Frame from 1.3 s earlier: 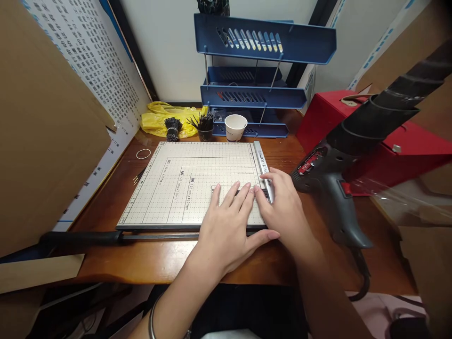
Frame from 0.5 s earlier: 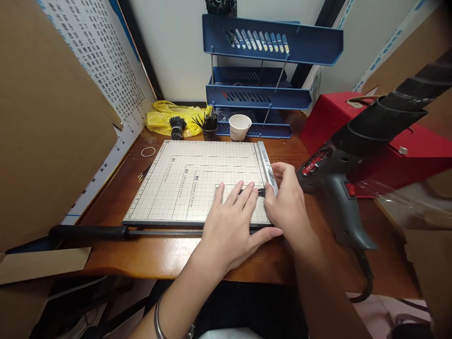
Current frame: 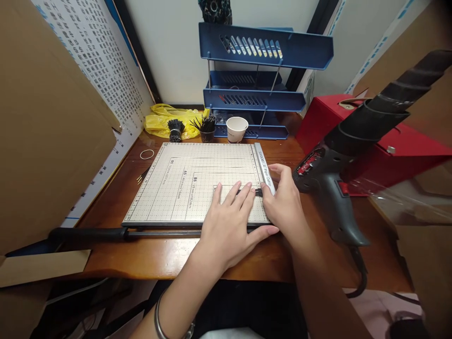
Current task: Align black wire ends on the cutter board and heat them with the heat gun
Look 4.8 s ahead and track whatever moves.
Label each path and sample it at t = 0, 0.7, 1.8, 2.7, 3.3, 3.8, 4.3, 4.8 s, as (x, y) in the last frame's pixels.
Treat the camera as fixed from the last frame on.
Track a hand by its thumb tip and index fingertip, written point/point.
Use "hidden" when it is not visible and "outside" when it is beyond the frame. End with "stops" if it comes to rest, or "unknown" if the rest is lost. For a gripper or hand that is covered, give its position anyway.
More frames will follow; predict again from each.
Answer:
bundle of short black wires: (251, 192) (257, 191) (256, 191) (259, 191) stops
single short black wire: hidden hidden hidden hidden (274, 201) (269, 209) (274, 218) (268, 217)
left hand: (280, 231)/(256, 189) (278, 228)/(257, 188) (255, 185)/(254, 187) (254, 181)/(252, 187) (270, 202)/(269, 213) (273, 211)/(275, 222) (273, 222)/(281, 236) (261, 224)/(284, 219)
right hand: (265, 183)/(268, 168) (345, 184)/(355, 174) (263, 198)/(271, 176) (264, 197)/(270, 180) (274, 202)/(271, 205) (269, 209)/(266, 218) (274, 217)/(274, 220) (270, 214)/(268, 217)

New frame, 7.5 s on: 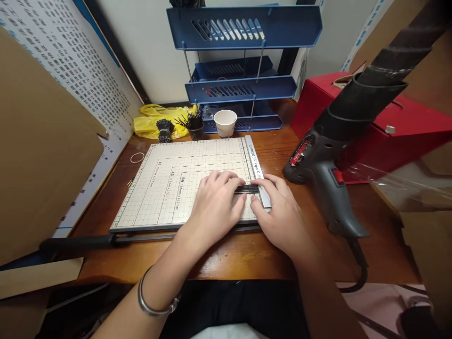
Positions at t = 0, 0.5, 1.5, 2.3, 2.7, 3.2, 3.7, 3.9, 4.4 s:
left hand: (243, 194)/(245, 187) (253, 215)/(247, 187) (255, 221)/(249, 191) (255, 220)/(251, 191) (266, 228)/(246, 189) (268, 231)/(247, 191) stops
right hand: (255, 198)/(250, 184) (254, 196)/(252, 187) (254, 194)/(257, 193) (256, 194)/(259, 177) (255, 190)/(260, 176) (251, 190)/(257, 165) (258, 187)/(260, 164) (259, 190)/(259, 165) (257, 192)/(259, 165)

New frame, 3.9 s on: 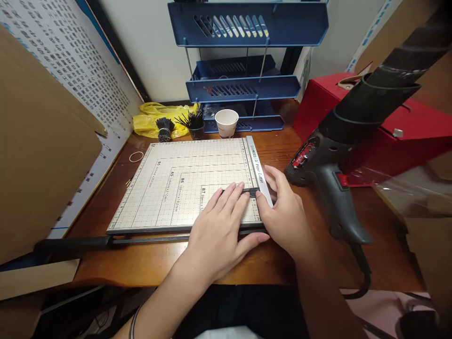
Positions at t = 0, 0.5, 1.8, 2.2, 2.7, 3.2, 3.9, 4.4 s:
left hand: (270, 237)/(248, 193) (268, 237)/(250, 196) (240, 192)/(242, 192) (243, 190)/(242, 197) (245, 189)/(242, 197) (237, 195)/(235, 200) (233, 193)/(234, 199) (239, 196)/(242, 196)
right hand: (260, 192)/(261, 167) (258, 195)/(260, 167) (261, 198)/(259, 168) (255, 201)/(258, 168) (254, 199)/(258, 169) (255, 198)/(258, 170) (256, 198)/(251, 184) (252, 195)/(249, 197)

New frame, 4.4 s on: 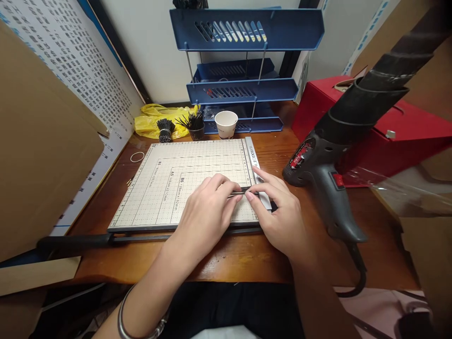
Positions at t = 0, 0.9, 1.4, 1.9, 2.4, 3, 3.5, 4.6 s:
bundle of short black wires: (242, 190) (243, 189) (241, 189) (241, 189) (241, 189) (241, 189) (241, 189) (251, 191)
left hand: (238, 195)/(240, 195) (239, 198)/(245, 196) (241, 200)/(243, 200) (242, 203)/(251, 198) (238, 206)/(250, 198) (244, 204)/(248, 205) (241, 202)/(247, 205) (244, 194)/(243, 198)
right hand: (250, 194)/(247, 196) (249, 195)/(246, 194) (252, 197)/(247, 197) (253, 199)/(249, 199) (252, 201)/(250, 202) (252, 201)/(251, 202) (253, 200)/(252, 205) (260, 199)/(258, 172)

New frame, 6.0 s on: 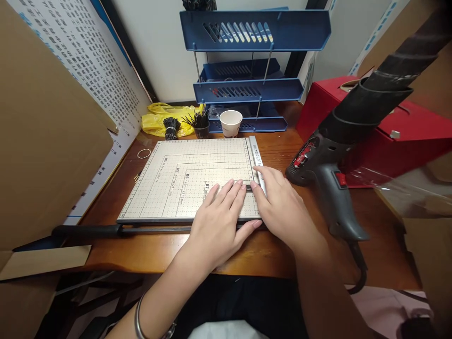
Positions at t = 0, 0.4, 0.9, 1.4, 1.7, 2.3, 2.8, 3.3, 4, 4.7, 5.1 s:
left hand: (260, 221)/(247, 187) (256, 221)/(246, 188) (259, 228)/(245, 194) (261, 232)/(247, 191) (266, 235)/(247, 191) (274, 244)/(251, 190) (275, 242)/(254, 190) (276, 236)/(255, 190) (277, 241)/(258, 194) (274, 236)/(259, 191) (242, 193)/(247, 186)
right hand: (255, 183)/(251, 171) (252, 184)/(251, 188) (254, 183)/(254, 188) (255, 183)/(255, 188) (265, 177)/(264, 174) (257, 182)/(259, 164) (257, 183)/(261, 165) (257, 195)/(261, 167) (258, 198)/(264, 169) (258, 194)/(263, 171) (260, 196)/(262, 173)

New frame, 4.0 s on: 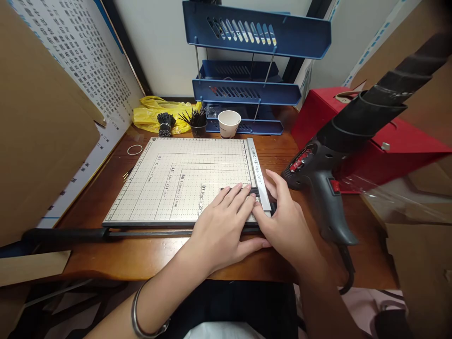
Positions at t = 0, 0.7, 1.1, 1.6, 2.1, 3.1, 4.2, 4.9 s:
bundle of short black wires: (251, 191) (250, 190) (247, 192) (251, 191) (254, 192) (250, 190) (242, 189) (242, 189)
left hand: (274, 245)/(256, 197) (271, 240)/(257, 194) (241, 196)/(246, 189) (245, 188)/(242, 194) (243, 183)/(240, 193) (240, 189)/(237, 194) (257, 203)/(260, 208) (258, 207)/(262, 211)
right hand: (256, 201)/(263, 171) (256, 197)/(261, 173) (258, 199)/(261, 176) (257, 199)/(260, 176) (256, 201)/(260, 177) (259, 199)/(261, 177) (262, 202)/(257, 199) (265, 204)/(261, 206)

